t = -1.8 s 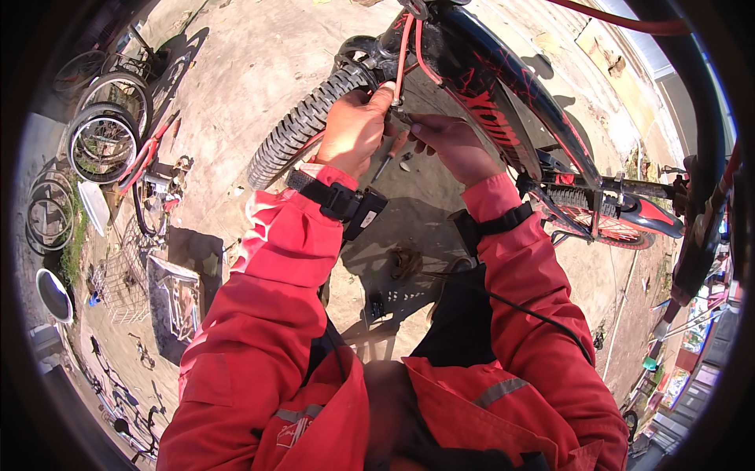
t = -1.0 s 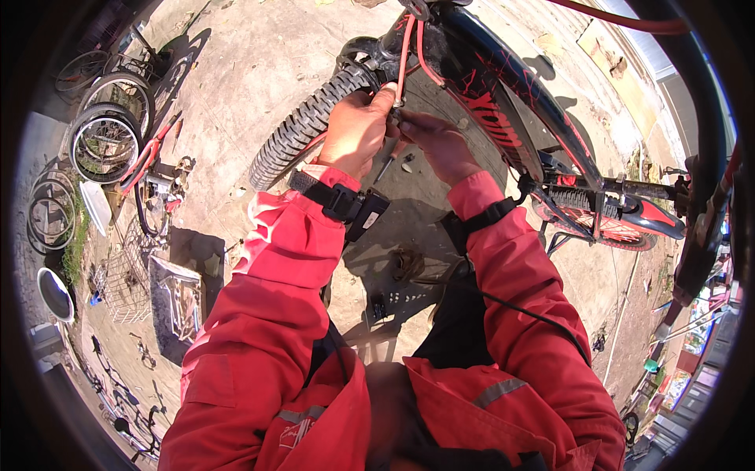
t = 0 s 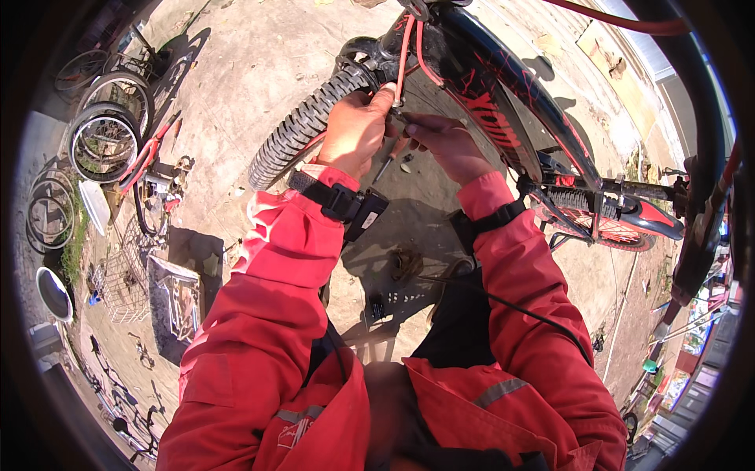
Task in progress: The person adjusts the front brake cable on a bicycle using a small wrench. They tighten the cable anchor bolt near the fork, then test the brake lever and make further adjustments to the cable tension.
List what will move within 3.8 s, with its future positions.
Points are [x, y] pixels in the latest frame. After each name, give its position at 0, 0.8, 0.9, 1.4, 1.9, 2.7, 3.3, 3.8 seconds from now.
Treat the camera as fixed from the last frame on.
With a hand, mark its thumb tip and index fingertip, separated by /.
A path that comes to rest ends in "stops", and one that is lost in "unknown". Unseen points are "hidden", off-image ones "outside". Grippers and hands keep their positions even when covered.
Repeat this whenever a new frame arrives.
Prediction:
right hand: [410, 129]/[401, 118] [420, 129]/[409, 121] [415, 131]/[405, 120] [409, 126]/[400, 122] [423, 135]/[410, 126] [406, 129]/[397, 121] [432, 128]/[421, 128] [412, 129]/[400, 120]

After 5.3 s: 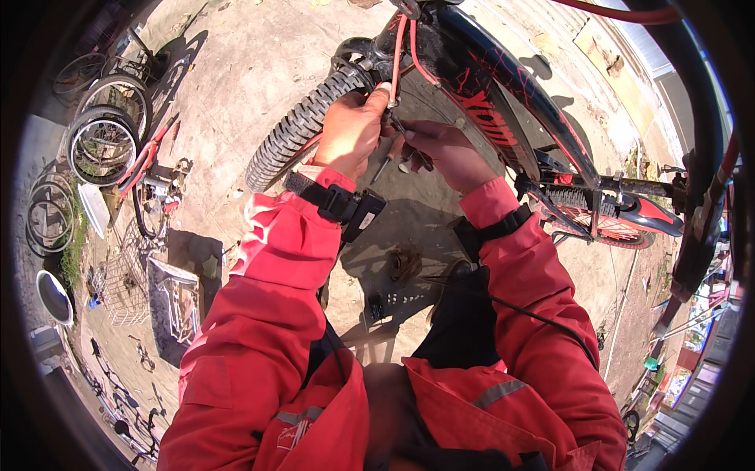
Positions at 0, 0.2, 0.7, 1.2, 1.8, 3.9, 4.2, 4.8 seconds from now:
small metal wrench: [403, 130] [406, 120] [417, 123] [403, 126] [417, 122] [437, 135] [389, 171] [257, 128]
left hand: [386, 85]/[388, 106] [386, 84]/[389, 104] [386, 85]/[389, 102] [386, 84]/[388, 106] [386, 81]/[392, 103] [376, 112]/[382, 132] [391, 147]/[393, 168] [275, 129]/[272, 141]
right hand: [408, 134]/[397, 131] [417, 122]/[408, 128] [429, 130]/[411, 121] [411, 132]/[399, 119] [428, 127]/[414, 123] [442, 136]/[430, 128] [388, 180]/[380, 168] [394, 92]/[408, 85]

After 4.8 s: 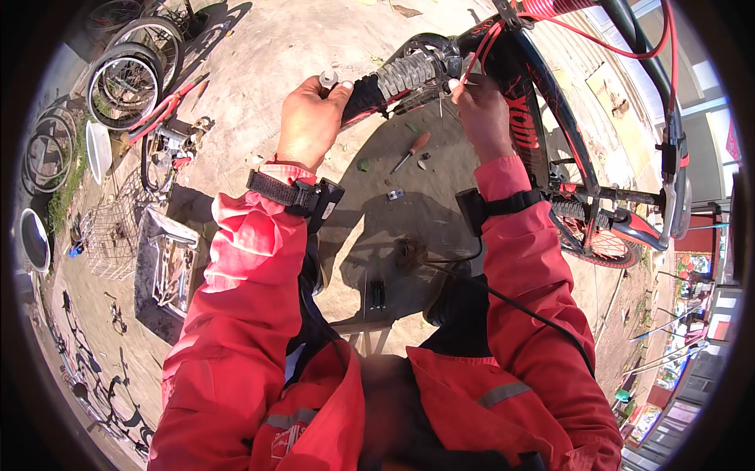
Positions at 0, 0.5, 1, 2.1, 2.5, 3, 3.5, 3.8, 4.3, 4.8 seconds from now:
small metal wrench: [328, 82] [354, 101] [364, 113] [411, 66] [410, 68] [409, 68] [381, 55] [417, 1] outside outside
black and red bicycle: [525, 100] [520, 86] [526, 93] [534, 104] [535, 108] [540, 107] [531, 110] [527, 118] [537, 132] [537, 132]
red front brake cable: [478, 53] [478, 53] [478, 53] [478, 53] [478, 53] [478, 53] [497, 48] [510, 36] outside outside
left hand: [347, 86]/[336, 98] [360, 110]/[348, 101] [364, 121]/[350, 106] [399, 71]/[415, 65] [400, 71]/[417, 62] [403, 72]/[414, 62] [380, 59]/[383, 46] [434, 9]/[428, 0] outside outside
right hand: [449, 85]/[458, 84] [456, 91]/[460, 92] [473, 108]/[478, 105] [435, 112]/[440, 106] [440, 104]/[446, 103] [439, 110]/[445, 109] [455, 111]/[458, 103] [454, 108]/[459, 101] [465, 86]/[464, 79] [461, 79]/[462, 72]

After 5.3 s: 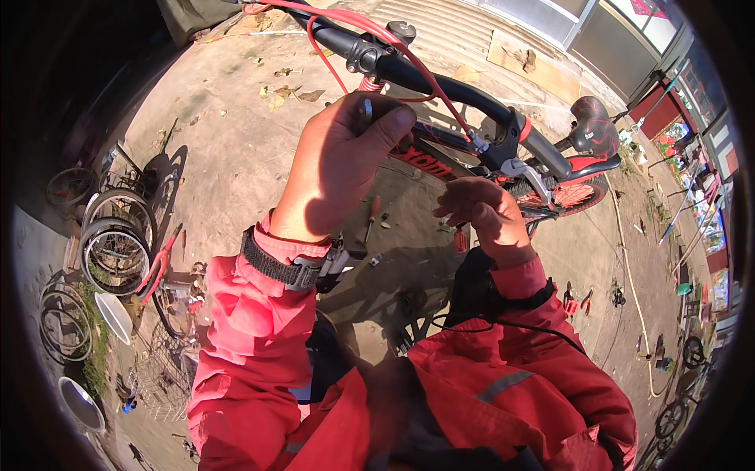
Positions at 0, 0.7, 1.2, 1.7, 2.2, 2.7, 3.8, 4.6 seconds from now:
small metal wrench: [366, 112] [419, 107] [413, 110] [453, 168] [346, 137] [344, 133] [345, 129] [338, 131]
red front brake cable: [324, 57] [327, 62] [327, 61] [332, 74] [339, 74] [335, 69] [324, 64] [329, 66]
left hand: [403, 110]/[407, 120] [453, 111]/[453, 122] [452, 112]/[452, 123] [474, 161]/[468, 162] [359, 136]/[354, 131] [356, 133]/[354, 137] [358, 127]/[358, 129] [352, 125]/[351, 131]
right hand: [479, 206]/[450, 182] [538, 166]/[516, 182] [535, 166]/[512, 173] [542, 169]/[522, 163] [537, 170]/[525, 155] [536, 171]/[523, 161] [444, 93]/[447, 78] [436, 85]/[416, 81]

